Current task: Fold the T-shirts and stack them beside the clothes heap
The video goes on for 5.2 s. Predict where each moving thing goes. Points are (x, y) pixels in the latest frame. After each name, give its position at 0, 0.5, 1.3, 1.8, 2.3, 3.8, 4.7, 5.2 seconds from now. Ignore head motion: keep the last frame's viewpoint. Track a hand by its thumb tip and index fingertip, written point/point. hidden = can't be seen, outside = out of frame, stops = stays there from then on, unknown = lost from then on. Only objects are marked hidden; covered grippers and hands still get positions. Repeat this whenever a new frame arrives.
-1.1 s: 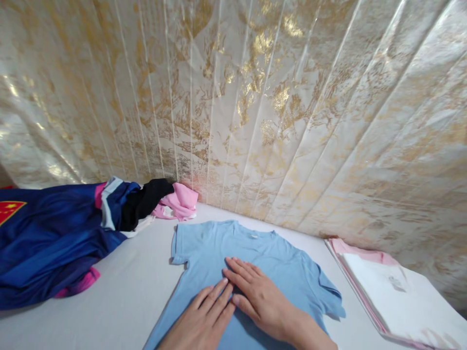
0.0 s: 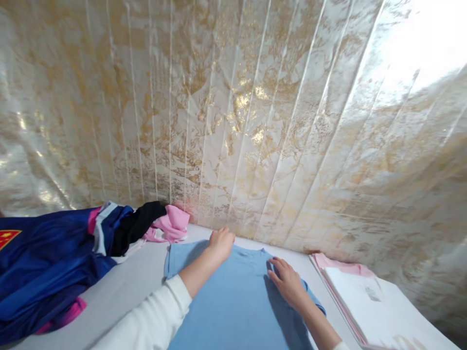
left hand: (234, 245)/(234, 239) (232, 242)/(231, 238) (234, 239)/(232, 234) (231, 237)/(230, 233) (232, 239)/(229, 236) (274, 285)/(273, 265) (214, 258)/(216, 242) (219, 259)/(218, 243)
right hand: (272, 269)/(268, 259) (271, 253)/(261, 251) (265, 248)/(260, 249) (264, 246)/(262, 246) (260, 247)/(261, 246) (278, 283)/(281, 265) unknown

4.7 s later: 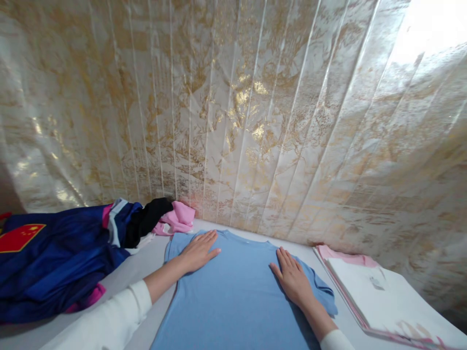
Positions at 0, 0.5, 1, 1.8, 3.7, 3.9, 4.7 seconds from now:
left hand: (219, 250)/(221, 236) (224, 252)/(223, 237) (219, 248)/(219, 233) (202, 270)/(205, 251) outside outside/(226, 328) (215, 342)/(220, 292)

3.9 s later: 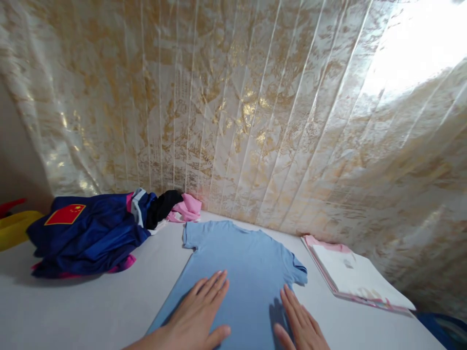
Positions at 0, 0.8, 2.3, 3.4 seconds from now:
left hand: (227, 330)/(232, 285) (224, 295)/(226, 263) (256, 314)/(264, 295) (223, 248)/(219, 232)
right hand: (273, 329)/(272, 297) (274, 301)/(273, 278) (269, 262)/(269, 247) (272, 261)/(276, 248)

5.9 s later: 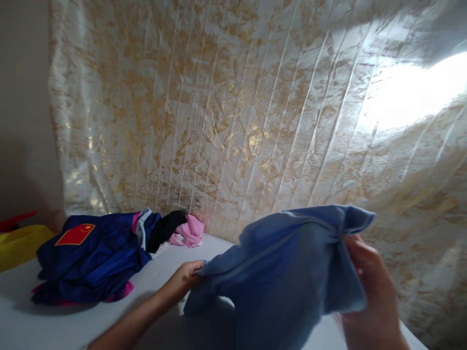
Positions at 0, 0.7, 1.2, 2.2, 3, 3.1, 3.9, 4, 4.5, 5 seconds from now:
light blue T-shirt: (281, 277) (240, 314) stops
left hand: (212, 267)/(217, 269) (228, 253)/(235, 240) (225, 300)/(228, 279) (231, 309)/(234, 285) (243, 268)/(243, 255) (241, 267)/(242, 254) (218, 308)/(224, 287) (218, 308)/(224, 287) outside/(248, 346) outside
right hand: (329, 251)/(316, 231) (315, 282)/(320, 277) (299, 321)/(309, 340) (292, 323)/(286, 320) (263, 269)/(263, 258) (263, 270)/(264, 258) outside/(233, 327) outside/(236, 325) (262, 341)/(256, 310) outside/(258, 312)

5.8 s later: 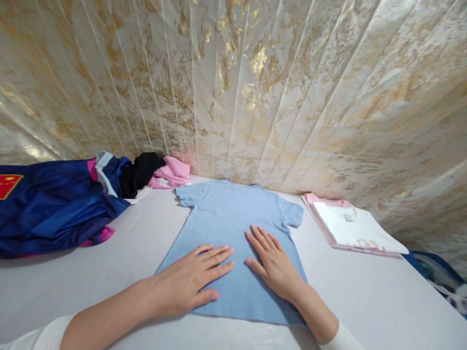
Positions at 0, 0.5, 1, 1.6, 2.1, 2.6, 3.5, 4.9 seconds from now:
left hand: (220, 299)/(238, 269) (221, 292)/(238, 267) (217, 290)/(231, 258) (218, 303)/(234, 268) (217, 265)/(221, 234) (230, 203)/(229, 194) (233, 204)/(232, 193) (218, 312)/(232, 274)
right hand: (249, 259)/(248, 233) (242, 268)/(244, 239) (252, 254)/(256, 231) (233, 273)/(229, 245) (241, 239)/(243, 220) (242, 210)/(243, 199) (259, 211)/(258, 200) (250, 292)/(249, 257)

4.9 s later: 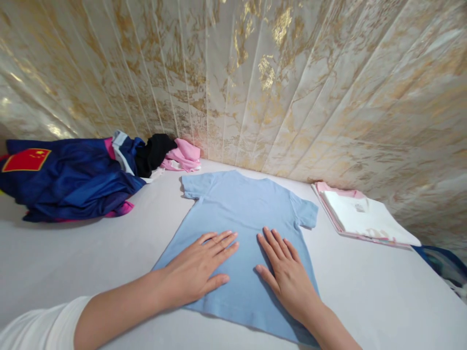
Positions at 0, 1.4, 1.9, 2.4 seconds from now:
light blue T-shirt: (243, 233) (245, 222) (253, 220) (251, 221)
right hand: (257, 265)/(257, 235) (213, 164)/(215, 161) (252, 185)/(248, 181) (257, 180)/(253, 182)

